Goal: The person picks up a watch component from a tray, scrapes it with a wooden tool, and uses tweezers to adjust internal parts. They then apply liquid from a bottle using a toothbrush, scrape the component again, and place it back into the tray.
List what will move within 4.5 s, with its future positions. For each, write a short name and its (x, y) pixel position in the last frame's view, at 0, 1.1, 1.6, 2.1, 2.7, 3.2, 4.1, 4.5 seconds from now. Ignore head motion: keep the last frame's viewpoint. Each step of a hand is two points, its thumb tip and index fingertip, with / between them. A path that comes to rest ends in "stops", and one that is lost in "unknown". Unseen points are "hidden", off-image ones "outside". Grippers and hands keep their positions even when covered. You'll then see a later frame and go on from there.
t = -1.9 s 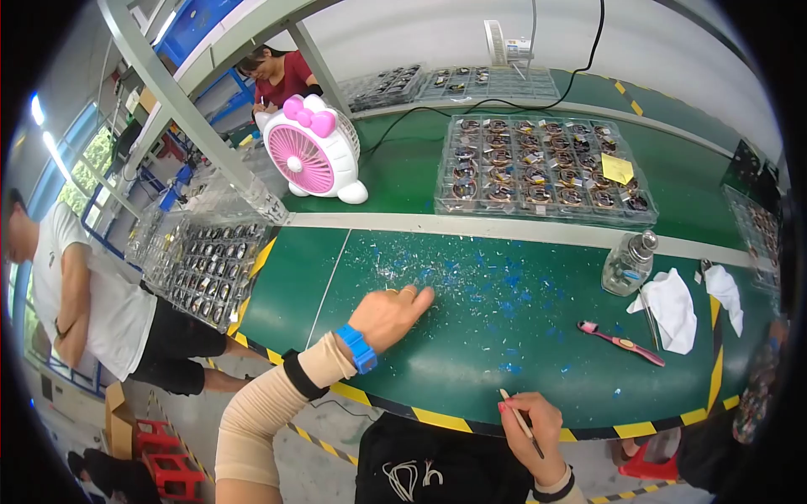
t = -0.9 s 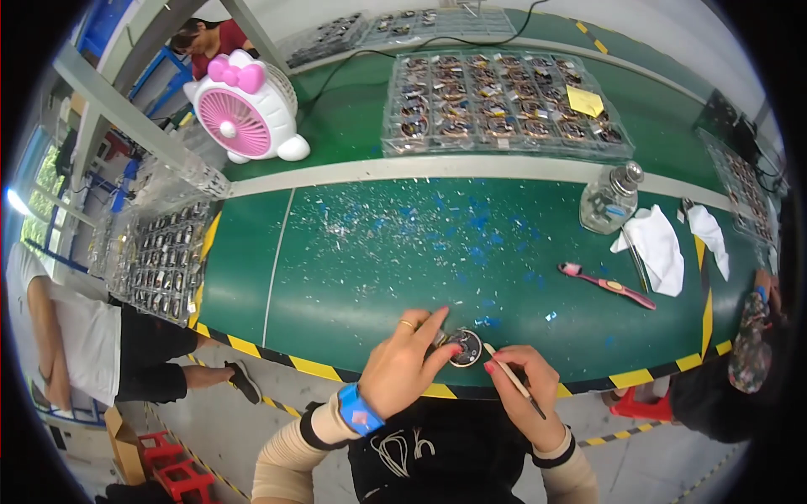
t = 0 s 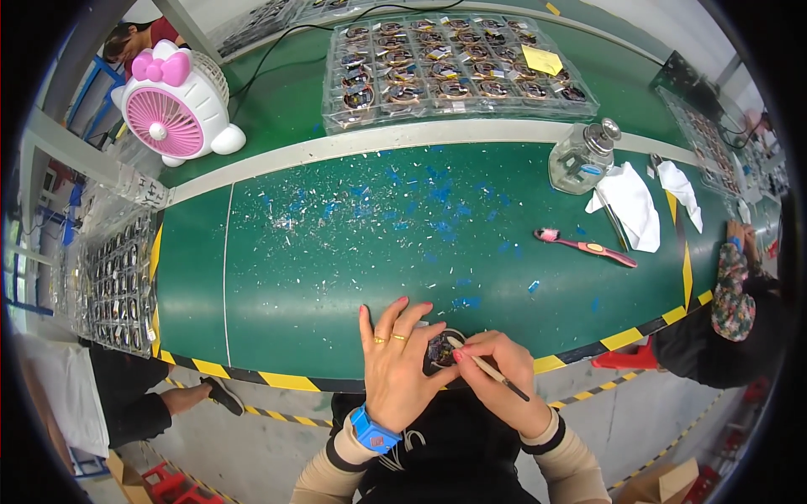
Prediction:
round watch component: (445, 349) (445, 351) (443, 350) (444, 347) (446, 343) (428, 330) stops
wooden scraper with black end: (489, 369) (492, 372) (492, 368) (496, 364) (517, 326) (521, 282) stops
metal tweezers: (614, 220) (614, 220) (614, 220) (614, 220) (614, 220) (607, 208) (651, 226) (598, 303)
right hand: (459, 353)/(469, 345) (459, 361)/(467, 354) (454, 353)/(461, 346) (459, 348)/(465, 342) (501, 314)/(497, 302) (609, 235)/(609, 221) (658, 228)/(649, 224) (580, 298)/(577, 298)

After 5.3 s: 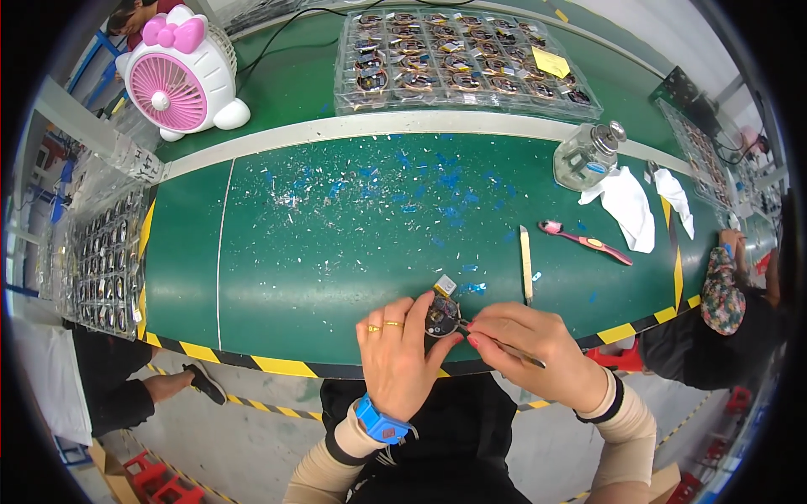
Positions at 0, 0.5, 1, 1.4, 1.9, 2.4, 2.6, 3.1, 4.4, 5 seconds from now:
round watch component: (439, 316) (442, 319) (439, 319) (442, 321) (438, 330) (437, 333) stops
metal tweezers: (503, 345) (507, 349) (498, 359) (503, 363) (506, 355) (498, 367) (501, 365) (495, 363) stops
left hand: (445, 335)/(427, 293) (449, 335)/(431, 299) (447, 334)/(426, 298) (430, 326)/(440, 299) (443, 354)/(450, 311) (448, 357)/(442, 310) stops
right hand: (479, 341)/(473, 326) (482, 349)/(472, 331) (486, 359)/(472, 345) (482, 365)/(470, 349) (483, 365)/(473, 346) (478, 367)/(469, 350) (479, 361)/(473, 343) stops

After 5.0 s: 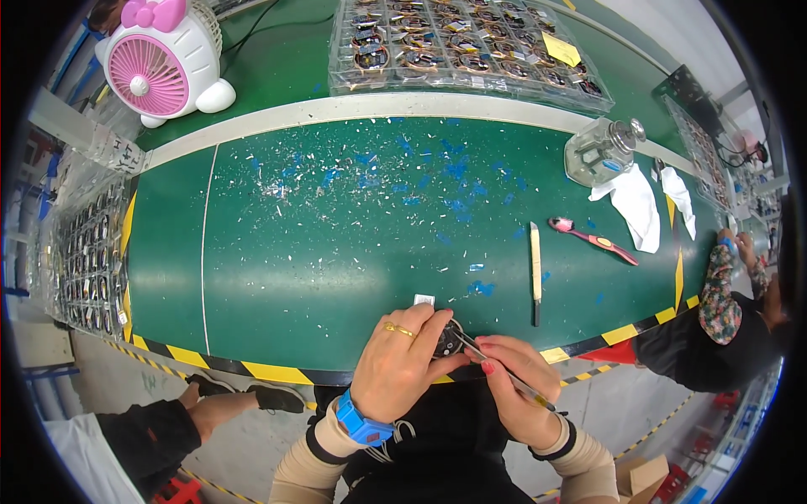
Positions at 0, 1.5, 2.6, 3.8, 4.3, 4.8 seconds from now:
right hand: (482, 362)/(482, 345) (476, 372)/(467, 365) (483, 362)/(476, 350) (471, 373)/(466, 366) (477, 368)/(475, 354) (481, 368)/(476, 357)

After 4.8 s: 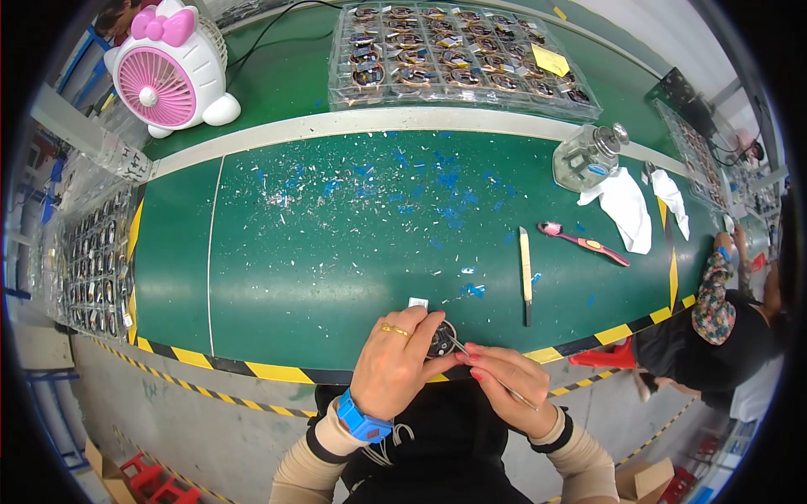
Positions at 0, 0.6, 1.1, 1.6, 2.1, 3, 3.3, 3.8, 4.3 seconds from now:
metal tweezers: (494, 375) (490, 377) (491, 382) (503, 358) (508, 350) (492, 375) (553, 355) (523, 365) (492, 374)
right hand: (475, 368)/(469, 356) (471, 369)/(465, 356) (468, 372)/(461, 362) (480, 352)/(473, 336) (490, 344)/(475, 331) (470, 371)/(466, 357) (521, 341)/(525, 325) unknown

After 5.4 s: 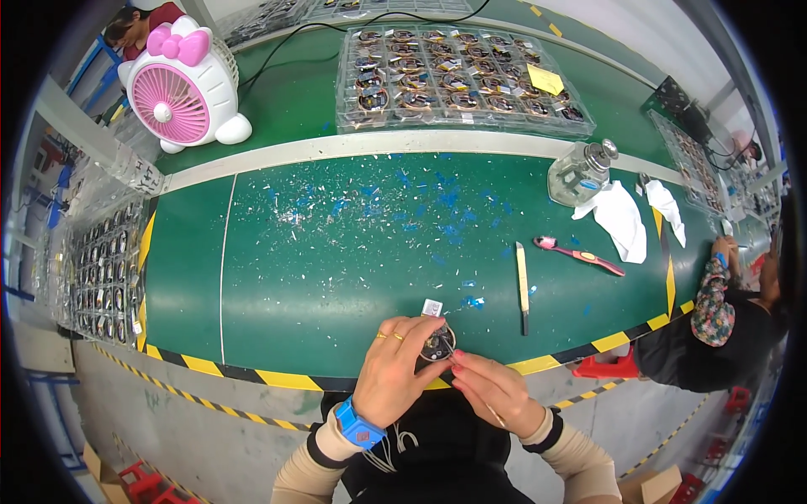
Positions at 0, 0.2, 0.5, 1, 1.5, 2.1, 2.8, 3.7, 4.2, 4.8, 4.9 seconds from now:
metal tweezers: (479, 394) (489, 392) (494, 383) (502, 372) (505, 371) (482, 380) (493, 389) (502, 376) (501, 381) (504, 345) (506, 342)
left hand: (442, 360)/(441, 317) (443, 358)/(440, 316) (440, 362)/(442, 315) (440, 364)/(446, 314) (441, 365)/(447, 314) (442, 362)/(442, 312) (440, 365)/(444, 315) (443, 367)/(448, 318) (449, 377)/(446, 328) (455, 379)/(451, 329) (455, 379)/(450, 330)
right hand: (458, 377)/(456, 369) (466, 378)/(464, 366) (470, 375)/(466, 365) (474, 370)/(472, 359) (477, 370)/(471, 359) (468, 375)/(468, 365) (472, 378)/(469, 368) (476, 380)/(470, 367) (474, 385)/(470, 375) (482, 363)/(469, 358) (482, 359)/(469, 355)

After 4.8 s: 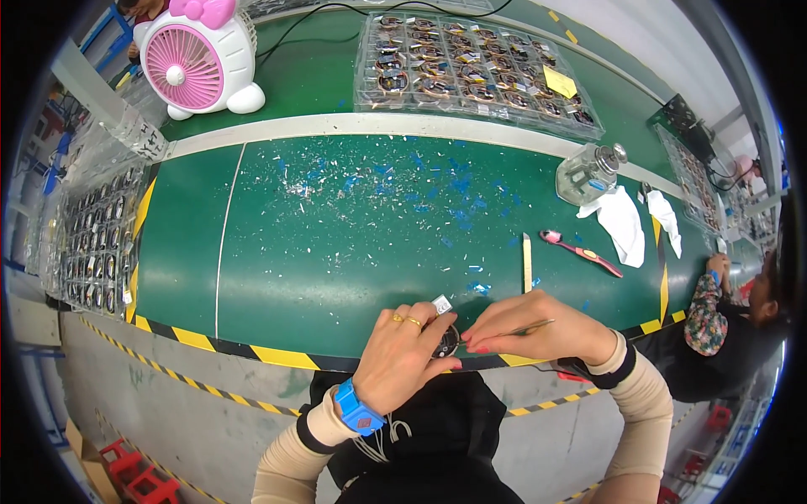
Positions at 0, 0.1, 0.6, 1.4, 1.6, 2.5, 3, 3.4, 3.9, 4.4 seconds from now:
metal tweezers: (507, 333) (509, 330) (502, 320) (505, 364) (507, 352) (485, 379) (495, 370) (486, 381) (496, 372) (560, 284)
left hand: (453, 366)/(453, 315) (453, 366)/(452, 315) (452, 367)/(448, 315) (453, 357)/(433, 323) (454, 358)/(435, 325) (443, 358)/(427, 323) (448, 353)/(425, 323) (445, 354)/(424, 323) (449, 356)/(424, 324) (465, 345)/(419, 318)
right hand: (484, 349)/(471, 344) (484, 346)/(472, 341) (482, 333)/(470, 333) (476, 357)/(470, 346) (481, 350)/(472, 344) (467, 367)/(459, 354) (469, 362)/(468, 347) (466, 368)/(459, 355) (481, 362)/(475, 351) (567, 279)/(563, 263)

